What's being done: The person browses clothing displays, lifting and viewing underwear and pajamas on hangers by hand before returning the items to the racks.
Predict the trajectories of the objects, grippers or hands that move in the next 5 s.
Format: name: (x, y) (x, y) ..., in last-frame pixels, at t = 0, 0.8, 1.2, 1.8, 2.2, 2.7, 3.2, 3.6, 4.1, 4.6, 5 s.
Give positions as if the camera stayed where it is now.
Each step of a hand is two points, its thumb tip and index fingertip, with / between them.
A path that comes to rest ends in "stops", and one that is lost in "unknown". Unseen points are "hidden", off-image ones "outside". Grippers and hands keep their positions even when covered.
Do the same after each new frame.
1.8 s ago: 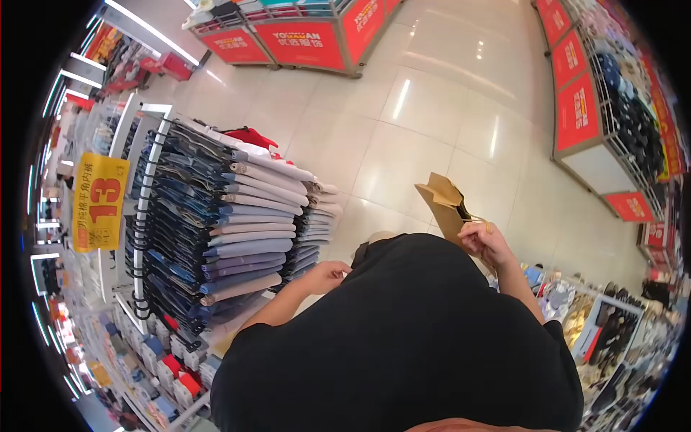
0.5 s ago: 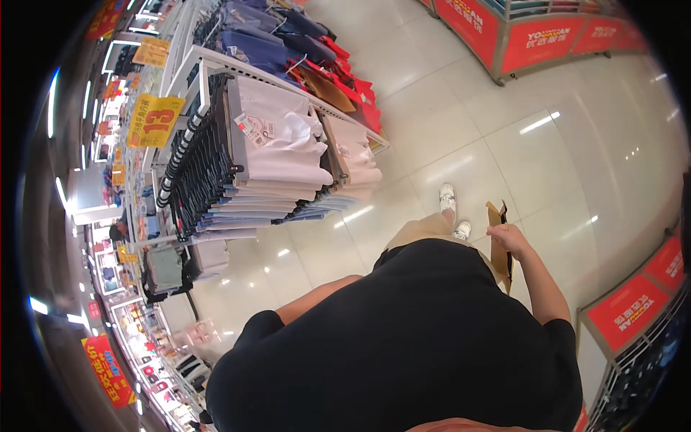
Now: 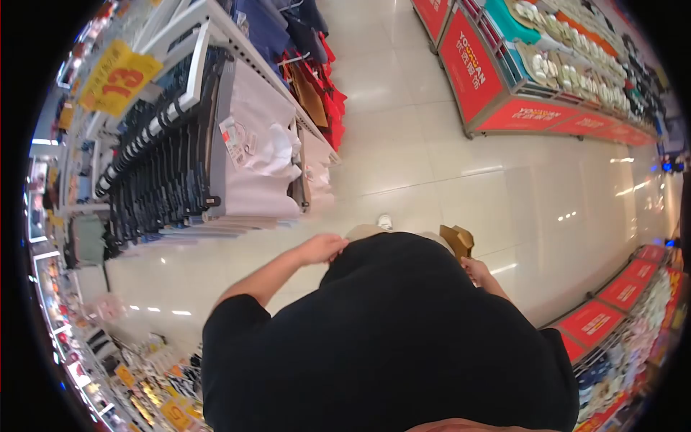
brown paper bag: (458, 242) (443, 156) (455, 148) (445, 128) (420, 107) (428, 108) (438, 114) (432, 109) (432, 120) stops
pale pink boxers with beige waistband on hanger: (315, 171) (312, 161) (312, 168) (319, 163) (346, 137) (356, 130) (377, 142) (380, 130) (366, 141) (310, 157) (325, 170)
left hand: (344, 243)/(341, 255) (311, 176)/(293, 175) (315, 172)/(305, 179) (319, 176)/(317, 182) (326, 138)/(331, 145) (321, 129)/(326, 132) (337, 143)/(337, 146) (341, 135)/(338, 134) (324, 146)/(311, 137) (298, 160)/(276, 146) (309, 177)/(296, 166)
right hand: (461, 259)/(463, 268) (447, 181)/(455, 186) (457, 146)/(467, 149) (448, 128)/(458, 134) (420, 102)/(413, 96) (404, 84)/(393, 93) (417, 96)/(406, 102) (421, 99)/(422, 96) (422, 97)/(422, 101) (429, 105)/(432, 114) (436, 107)/(439, 118)

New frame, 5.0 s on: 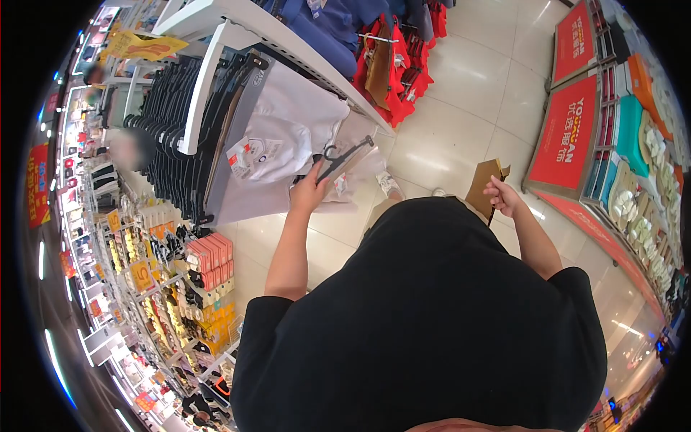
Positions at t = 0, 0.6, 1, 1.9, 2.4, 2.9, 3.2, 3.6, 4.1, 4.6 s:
brown paper bag: (484, 190) (476, 191) (485, 195) (478, 204) (479, 213) (455, 223) (423, 241) (355, 255) (336, 263) (366, 255)
pale pink boxers with beige waistband on hanger: (351, 171) (345, 167) (349, 162) (343, 155) stops
lavender boxers with gray waistband on hanger: (275, 140) (275, 140) (275, 140) (275, 140) (275, 140) (319, 147) (349, 183) (383, 169) (381, 162) (352, 177)
left hand: (326, 179)/(320, 161) (325, 179)/(323, 170) (327, 176)/(323, 167) (219, 209)/(191, 210) (193, 206)/(186, 208) (213, 228)/(212, 230) (233, 238)/(228, 233) (256, 245)/(253, 238) (256, 237)/(252, 231) (235, 225)/(234, 221)
right hand: (493, 176)/(489, 187) (490, 181)/(487, 191) (492, 185)/(489, 196) (487, 207)/(488, 222) (482, 216)/(481, 232) (507, 207)/(477, 175) (457, 289)/(457, 171) (332, 267)/(355, 205) (324, 235)/(334, 204) (360, 251)/(443, 168)

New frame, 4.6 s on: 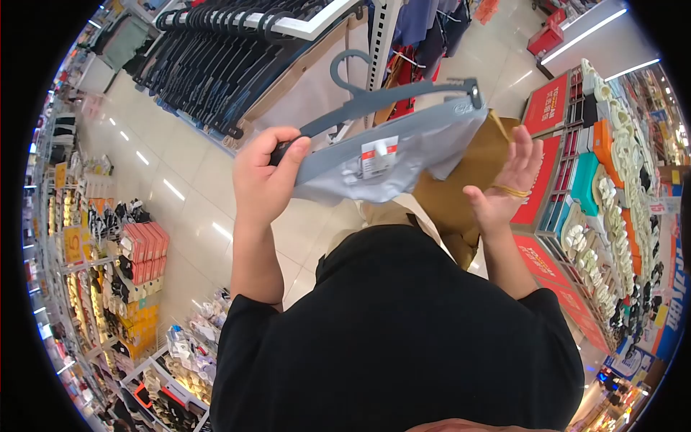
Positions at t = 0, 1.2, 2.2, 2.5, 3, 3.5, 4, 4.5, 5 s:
brown paper bag: (459, 197) (464, 194) (475, 160) (436, 145) (405, 139) (466, 193) (496, 201) (492, 192) (488, 226)
lavender boxers with gray waistband on hanger: (389, 157) (409, 127) (382, 156) (370, 138) (326, 114) (324, 103) stops
left hand: (304, 142)/(300, 139) (307, 161)/(332, 145) (308, 167)/(278, 107) (290, 138)/(283, 128) (252, 114)/(242, 115) (287, 165)/(277, 161) (324, 255)/(319, 255) (395, 182)/(388, 181) (420, 144)/(407, 134)
right hand: (462, 187)/(535, 133) (518, 117)/(513, 111) (462, 114)/(477, 114) (430, 93)/(448, 79) (426, 112)/(440, 82) (486, 173)/(489, 167) (524, 179)/(523, 183) (491, 203)/(492, 214) (487, 221)/(489, 228)

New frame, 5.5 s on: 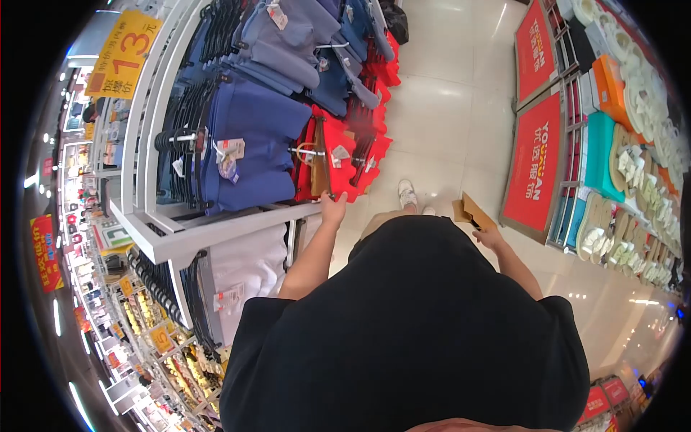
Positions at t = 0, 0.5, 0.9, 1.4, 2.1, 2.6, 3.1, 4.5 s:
brown paper bag: (474, 213) (463, 175) (462, 145) (456, 127) (440, 68) (416, 44) (413, 37) (400, 38)
red underwear on hanger: (339, 160) (345, 151) (346, 150) (342, 161) (362, 98) (358, 86) (352, 68) (393, 83)
left hand: (345, 192)/(331, 190) (338, 174)/(336, 177) (338, 176)/(336, 182) (336, 177)/(336, 183) (324, 129)/(333, 135) (301, 128)/(311, 117) (299, 115)/(300, 105) (357, 145)/(367, 111)
right hand: (472, 234)/(479, 243) (467, 194)/(474, 202) (465, 159)/(473, 167) (469, 135)/(478, 139) (462, 24)/(429, 39) (423, 26)/(374, 16) outside/(383, 4) (387, 21)/(392, 1)

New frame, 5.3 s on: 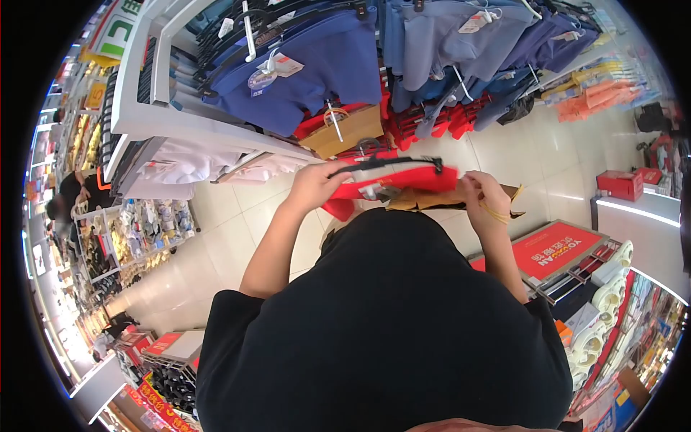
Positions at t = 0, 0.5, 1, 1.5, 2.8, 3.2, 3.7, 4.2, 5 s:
brown paper bag: (437, 199) (433, 194) (430, 194) (420, 196) (474, 219) (563, 259) (561, 289) (557, 314) (518, 308)
red underwear on hanger: (389, 180) (357, 156) (356, 162) (352, 150) (367, 176) stops
blue boxers on hanger: (300, 73) (300, 73) (300, 73) (300, 73) (342, 113) (436, 199) (480, 201) (482, 210) (478, 212)
left hand: (347, 175)/(346, 168) (332, 158)/(331, 158) (333, 157)/(331, 157) (328, 152)/(322, 145) (254, 106)/(249, 102) (401, 149)/(407, 140) (471, 233)/(460, 160) (476, 209)/(477, 191) (473, 225)/(470, 217)
right hand: (466, 181)/(471, 176) (462, 194)/(466, 197) (450, 205)/(456, 207) (430, 226)/(440, 220) (492, 200)/(514, 182) (511, 215)/(511, 207) (547, 246)/(539, 241) (542, 258)/(537, 252) (538, 265)/(534, 257)

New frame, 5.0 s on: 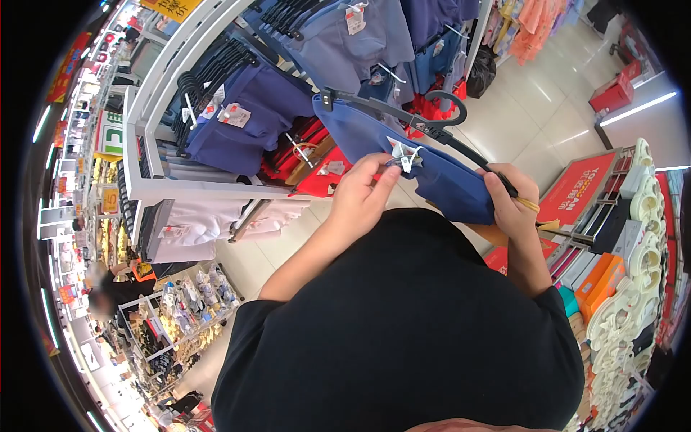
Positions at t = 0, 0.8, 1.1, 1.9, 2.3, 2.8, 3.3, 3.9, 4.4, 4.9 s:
brown paper bag: (497, 232) (534, 197) (534, 197) (532, 196) (528, 197) (457, 229) (505, 202) (447, 235) (504, 208) (457, 173)
blue boxers on hanger: (416, 162) (403, 164) (401, 163) (399, 165) (392, 171) (379, 163) (370, 167) (374, 165) (373, 166) (331, 169)
left hand: (391, 167)/(395, 165) (387, 167)/(374, 146) (368, 168)/(390, 148) (389, 175)/(390, 157) (385, 183)/(379, 162) (402, 173)/(352, 143) (361, 169)/(342, 150) (389, 173)/(337, 141) (359, 167)/(347, 156) (283, 170)/(236, 146)
right hand: (490, 175)/(483, 170) (477, 168)/(469, 168) (476, 169)/(468, 168) (472, 169)/(464, 169) (466, 173)/(458, 172) (448, 173)/(443, 170) (443, 178)/(439, 175) (441, 180)/(437, 177) (441, 173)/(436, 170) (375, 161)/(374, 158)

